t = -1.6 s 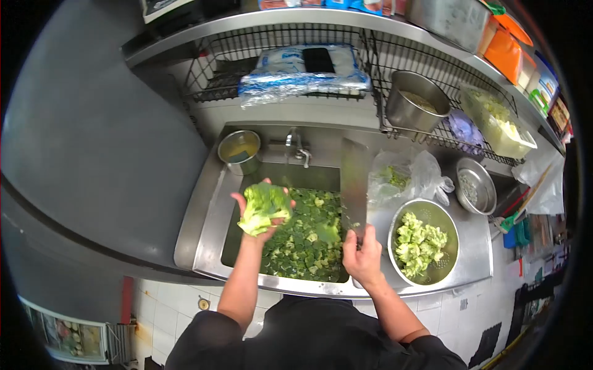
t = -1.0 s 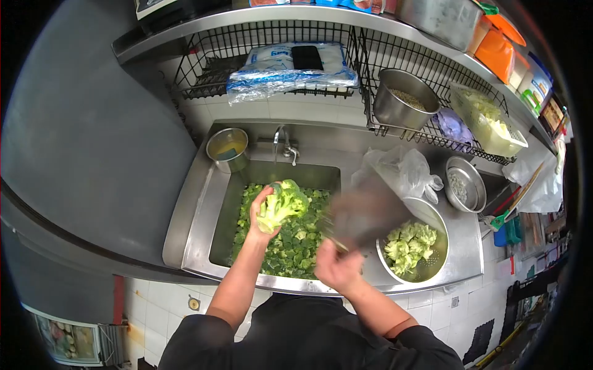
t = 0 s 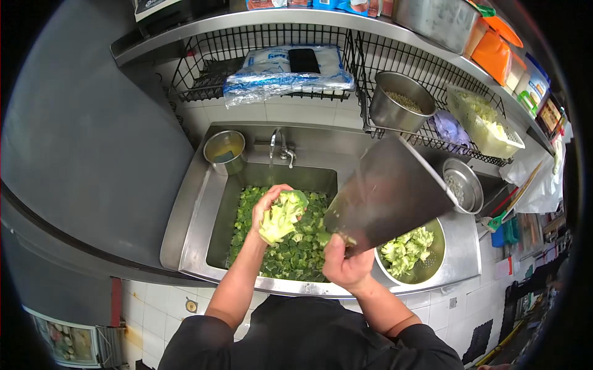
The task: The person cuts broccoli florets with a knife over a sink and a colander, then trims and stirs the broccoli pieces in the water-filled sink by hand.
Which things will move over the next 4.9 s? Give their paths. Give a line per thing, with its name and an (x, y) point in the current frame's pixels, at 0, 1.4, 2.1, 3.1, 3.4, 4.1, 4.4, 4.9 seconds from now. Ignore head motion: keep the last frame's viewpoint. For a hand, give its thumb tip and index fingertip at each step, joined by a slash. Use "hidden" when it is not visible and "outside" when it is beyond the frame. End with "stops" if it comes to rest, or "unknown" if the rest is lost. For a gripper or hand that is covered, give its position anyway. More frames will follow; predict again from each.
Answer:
steel cleaver: (382, 200) (398, 233) (398, 229) (247, 202) (248, 193) (272, 179) (284, 189) (299, 201)
broccoli head: (283, 216) (399, 209) hidden hidden hidden hidden hidden hidden
large broccoli floret: hidden hidden (312, 219) (268, 203) (260, 200) (259, 204) (261, 208) (266, 216)
left hand: (275, 187)/(288, 186) (387, 200)/(391, 206) (315, 208)/(314, 209) (264, 215)/(267, 192) (263, 209)/(264, 186) (266, 211)/(269, 191) (254, 198)/(271, 201) (258, 202)/(270, 205)
right hand: (322, 237)/(333, 225) (407, 266)/(408, 258) (397, 252)/(401, 252) (268, 228)/(274, 200) (267, 223)/(270, 196) (265, 208)/(277, 195) (272, 213)/(271, 209) (284, 219)/(285, 221)

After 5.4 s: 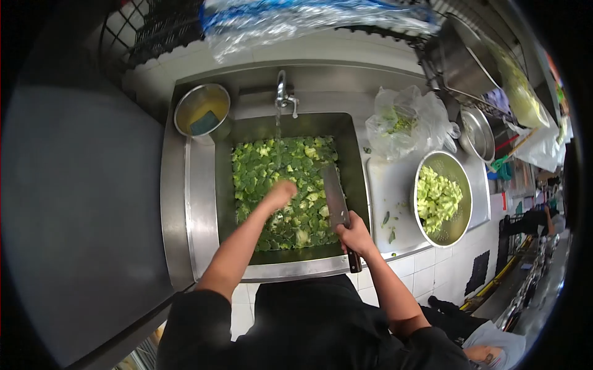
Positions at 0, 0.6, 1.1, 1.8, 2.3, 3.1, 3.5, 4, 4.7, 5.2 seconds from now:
steel cleaver: (336, 203) (272, 163) (290, 166) (368, 218) (373, 222) (336, 190) (314, 173) (325, 195) (325, 203) (300, 194)
left hand: (294, 187)/(294, 187) (248, 148)/(248, 145) (263, 156)/(266, 146) (347, 148)/(332, 139) (310, 150)/(310, 144) (288, 174)/(286, 162) (281, 178)/(283, 168) (269, 172)/(273, 177) (262, 193)/(260, 188) (265, 189)/(267, 189)
right hand: (336, 223)/(338, 220) (276, 151)/(274, 156) (295, 175)/(293, 162) (367, 245)/(367, 233) (381, 245)/(382, 234) (332, 215)/(335, 207) (313, 194)/(315, 193) (328, 215)/(332, 215) (329, 223)/(332, 222) (309, 215)/(312, 210)

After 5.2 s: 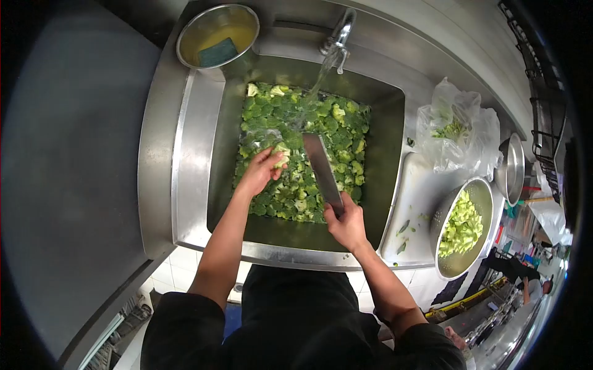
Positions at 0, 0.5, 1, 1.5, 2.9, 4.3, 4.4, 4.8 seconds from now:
steel cleaver: (322, 174) (328, 172) (325, 187) (310, 159) (334, 159) (351, 168) (351, 176) (350, 191)
broccoli floret: (281, 155) (258, 80) hidden hidden hidden hidden hidden hidden
left hand: (279, 152)/(282, 151) (259, 87)/(260, 86) (281, 153)/(275, 144) (298, 164)/(306, 156) (277, 108)/(283, 111) (275, 102)/(276, 100) (282, 137)/(279, 132) (293, 172)/(280, 156)
right hand: (327, 203)/(332, 197) (329, 202)/(333, 198) (328, 214)/(335, 215) (321, 192)/(323, 170) (330, 196)/(335, 192) (338, 195)/(345, 192) (340, 201)/(346, 201) (349, 219)/(355, 217)

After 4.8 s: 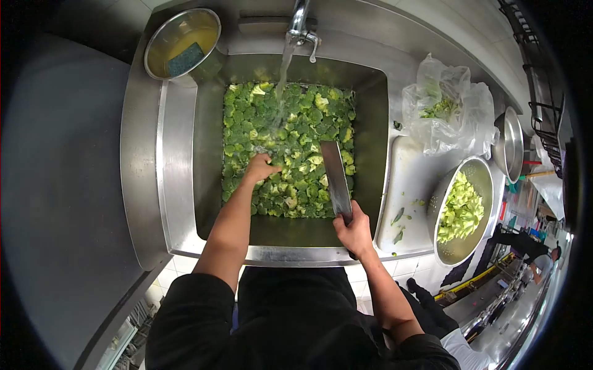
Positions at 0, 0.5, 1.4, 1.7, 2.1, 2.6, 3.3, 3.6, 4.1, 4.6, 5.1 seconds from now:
steel cleaver: (336, 183) (338, 178) (320, 156) (306, 156) (300, 154) (325, 169) (284, 163) (296, 160) (332, 162) (320, 174) (314, 171)
broccoli floret: hidden (287, 162) (311, 190) (296, 185) (265, 155) hidden hidden hidden hidden hidden hidden
left hand: (280, 169)/(266, 154) (284, 158)/(279, 150) (299, 181)/(304, 176) (294, 174)/(299, 168) (259, 141)/(268, 135) (254, 173)/(254, 158) (306, 189)/(307, 162) (307, 190)/(311, 169) (257, 124)/(259, 123) (278, 168)/(274, 160) (256, 164)/(250, 153)
right hand: (338, 213)/(344, 210) (344, 210)/(349, 205) (312, 196)/(324, 180) (298, 192)/(308, 175) (293, 186)/(294, 178) (319, 199)/(320, 197) (310, 201)/(314, 181) (307, 196)/(316, 184) (329, 195)/(333, 190) (324, 204)/(329, 200) (322, 203)/(327, 198)

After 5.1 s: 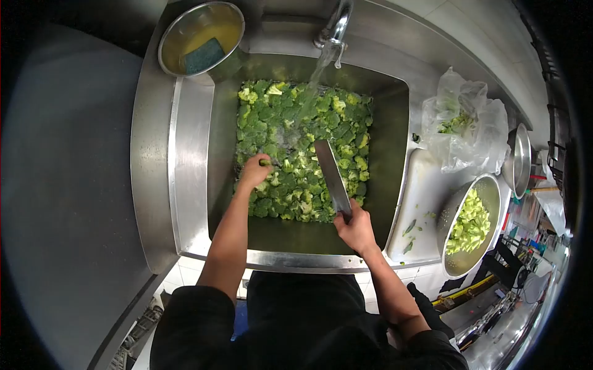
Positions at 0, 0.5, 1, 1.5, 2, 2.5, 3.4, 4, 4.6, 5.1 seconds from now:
steel cleaver: (333, 179) (316, 163) (312, 165) (373, 177) (369, 171) (342, 170) (377, 180) (360, 152) (355, 173) (331, 153)
broccoli floret: (266, 164) (313, 183) (314, 189) hidden hidden hidden hidden hidden hidden hidden
broccoli floret: hidden hidden hidden hidden (334, 141) (347, 178) hidden hidden hidden hidden
broccoli floret: hidden hidden hidden hidden hidden hidden hidden (333, 159) (353, 192) (332, 186)
left hand: (271, 166)/(264, 155) (318, 192)/(316, 164) (318, 191)/(318, 172) (335, 109)/(330, 104) (328, 130)/(337, 124) (351, 185)/(354, 157) (339, 99)/(325, 90) (329, 139)/(333, 137) (358, 200)/(364, 175) (327, 170)/(334, 158)
right hand: (338, 212)/(343, 207) (328, 206)/(332, 185) (321, 201)/(329, 187) (365, 210)/(369, 208) (364, 200)/(368, 195) (352, 204)/(360, 178) (360, 207)/(362, 201) (362, 188)/(368, 173) (360, 215)/(367, 192) (330, 192)/(344, 179)

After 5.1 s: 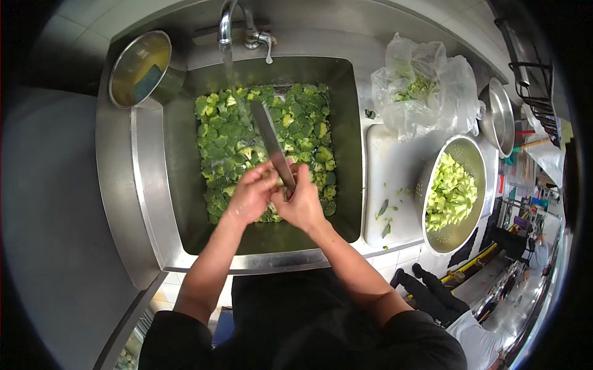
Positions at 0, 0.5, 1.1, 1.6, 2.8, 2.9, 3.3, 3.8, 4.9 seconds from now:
steel cleaver: (273, 148) (351, 154) (295, 147) (286, 156) (336, 163) (334, 163) (317, 139) (305, 126) (354, 166)
broccoli floret: hidden hidden (276, 163) (270, 182) hidden hidden hidden hidden hidden
broccoli floret: hidden hidden hidden hidden hidden (279, 124) (272, 139) (303, 149) hidden
left hand: (271, 166)/(279, 152) (320, 129)/(316, 115) (286, 168)/(277, 144) (270, 184)/(261, 154) (283, 127)/(271, 116) (281, 126)/(271, 120) (261, 132)/(269, 128) (294, 146)/(305, 138) (308, 106)/(310, 91)
right hand: (280, 187)/(293, 171) (336, 186)/(343, 178) (302, 191)/(301, 179) (295, 212)/(293, 181) (327, 196)/(330, 190) (326, 197)/(329, 194) (315, 178)/(320, 176) (313, 163)/(319, 137) (340, 196)/(343, 191)

